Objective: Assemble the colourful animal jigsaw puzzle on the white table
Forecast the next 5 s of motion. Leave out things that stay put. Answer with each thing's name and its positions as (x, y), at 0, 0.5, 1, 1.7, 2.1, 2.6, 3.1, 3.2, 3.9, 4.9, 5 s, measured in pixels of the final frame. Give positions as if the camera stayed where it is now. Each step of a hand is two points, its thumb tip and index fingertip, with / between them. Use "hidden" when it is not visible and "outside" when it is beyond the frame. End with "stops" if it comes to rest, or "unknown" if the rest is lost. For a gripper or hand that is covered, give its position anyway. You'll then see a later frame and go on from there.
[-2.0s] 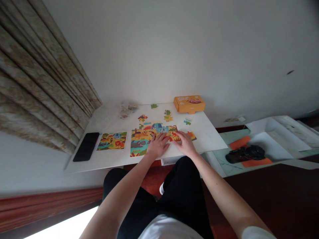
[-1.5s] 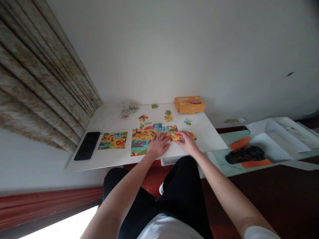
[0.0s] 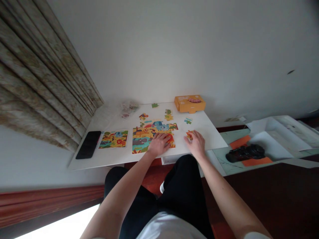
orange lion body puzzle piece: (190, 135) (190, 134) (181, 141) (178, 142) (178, 142) (180, 142) (185, 140) (184, 140) (177, 142) stops
left hand: (170, 144)/(171, 139) (172, 146)/(171, 139) (173, 147)/(171, 139) (173, 147)/(172, 138) (173, 149)/(176, 146) (172, 148)/(172, 141) (172, 147)/(172, 142) (172, 148)/(172, 142) (172, 148)/(173, 141) (163, 132)/(164, 128) (153, 124)/(153, 118)
right hand: (184, 137)/(186, 134) (188, 136)/(189, 131) (180, 145)/(177, 137) (178, 146)/(176, 142) (180, 148)/(178, 144) (179, 146)/(176, 140) (181, 137)/(182, 137) (180, 136)/(182, 137) (178, 138)/(178, 137) (183, 133)/(182, 136) (183, 132)/(182, 135)

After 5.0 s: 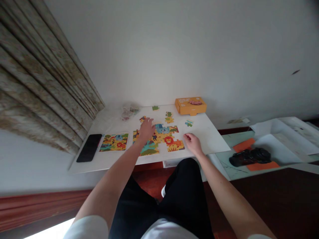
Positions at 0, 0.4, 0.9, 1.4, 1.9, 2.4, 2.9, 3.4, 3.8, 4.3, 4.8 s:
red and yellow puzzle piece: (143, 119) (145, 119) (152, 123) (162, 139) (168, 140) (178, 137) (176, 135) stops
left hand: (154, 127)/(154, 121) (145, 123)/(143, 117) (153, 122)/(151, 116) (163, 138)/(162, 133) (168, 141)/(169, 137) (178, 151)/(177, 143) (178, 151)/(177, 142) (176, 150)/(177, 142) (152, 145)/(151, 137) (150, 143)/(149, 135) (149, 143)/(148, 138)
right hand: (184, 135)/(184, 138) (184, 136)/(183, 138) (184, 136)/(183, 138) (181, 138)/(181, 138) (168, 146)/(169, 143) (179, 137)/(178, 133) (177, 138)/(172, 135) (177, 140)/(172, 135) (175, 143)/(172, 138) (171, 126)/(173, 123) (165, 122)/(170, 115)

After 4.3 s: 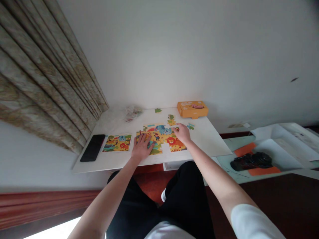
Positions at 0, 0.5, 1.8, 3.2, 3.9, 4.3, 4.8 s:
yellow and green puzzle piece: (171, 122) (170, 122) (165, 146) (167, 150) (164, 148) stops
left hand: (153, 144)/(151, 136) (151, 144)/(151, 139) (166, 155)/(164, 143) (167, 156)/(169, 148) (169, 156)/(171, 149) (167, 141)/(165, 133) (166, 141)/(164, 135)
right hand: (173, 128)/(175, 125) (167, 124)/(172, 118) (169, 143)/(168, 143) (173, 146)/(170, 143) (172, 147)/(170, 143) (175, 133)/(175, 132) (165, 118)/(171, 116)

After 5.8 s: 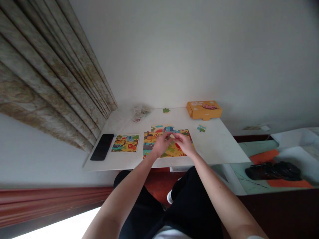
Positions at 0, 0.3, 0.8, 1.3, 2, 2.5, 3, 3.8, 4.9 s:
green treetop puzzle piece: (172, 136) (162, 134) (148, 127) stops
green foliage puzzle piece: (166, 110) (166, 110) (166, 110) (166, 110) (166, 110) (166, 110) (166, 111) (175, 117) (184, 125)
left hand: (170, 138)/(172, 133) (160, 136)/(162, 131) (146, 126)/(146, 123) (147, 127)/(149, 125) (155, 136)/(153, 129) (169, 148)/(165, 138) (166, 148)/(166, 141) (165, 147)/(165, 141) (190, 140)/(188, 133)
right hand: (172, 138)/(171, 136) (175, 139)/(174, 134) (173, 141)/(173, 135) (173, 141)/(173, 135) (173, 141)/(173, 135) (176, 132)/(176, 132) (163, 113)/(171, 111) (174, 119)/(178, 116) (184, 124)/(183, 121)

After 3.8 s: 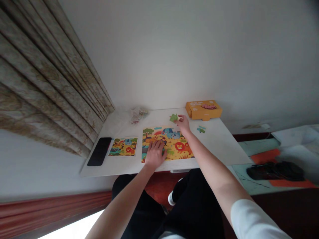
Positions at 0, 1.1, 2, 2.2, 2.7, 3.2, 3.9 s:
green foliage puzzle piece: (174, 118) (183, 126) (182, 127) (182, 128) (183, 128) (183, 128) hidden
teal and white puzzle piece: (201, 129) (201, 129) (201, 129) (201, 129) (200, 128) (191, 127) (177, 125)
left hand: (164, 150)/(165, 143) (189, 141)/(187, 134) (189, 141)/(188, 135) (189, 141)/(188, 135) (185, 139)/(186, 139) (166, 145)/(164, 137) (165, 145)/(165, 139)
right hand: (173, 120)/(177, 117) (183, 125)/(182, 122) (183, 127)/(181, 124) (186, 126)/(184, 124) (198, 130)/(201, 123) unknown

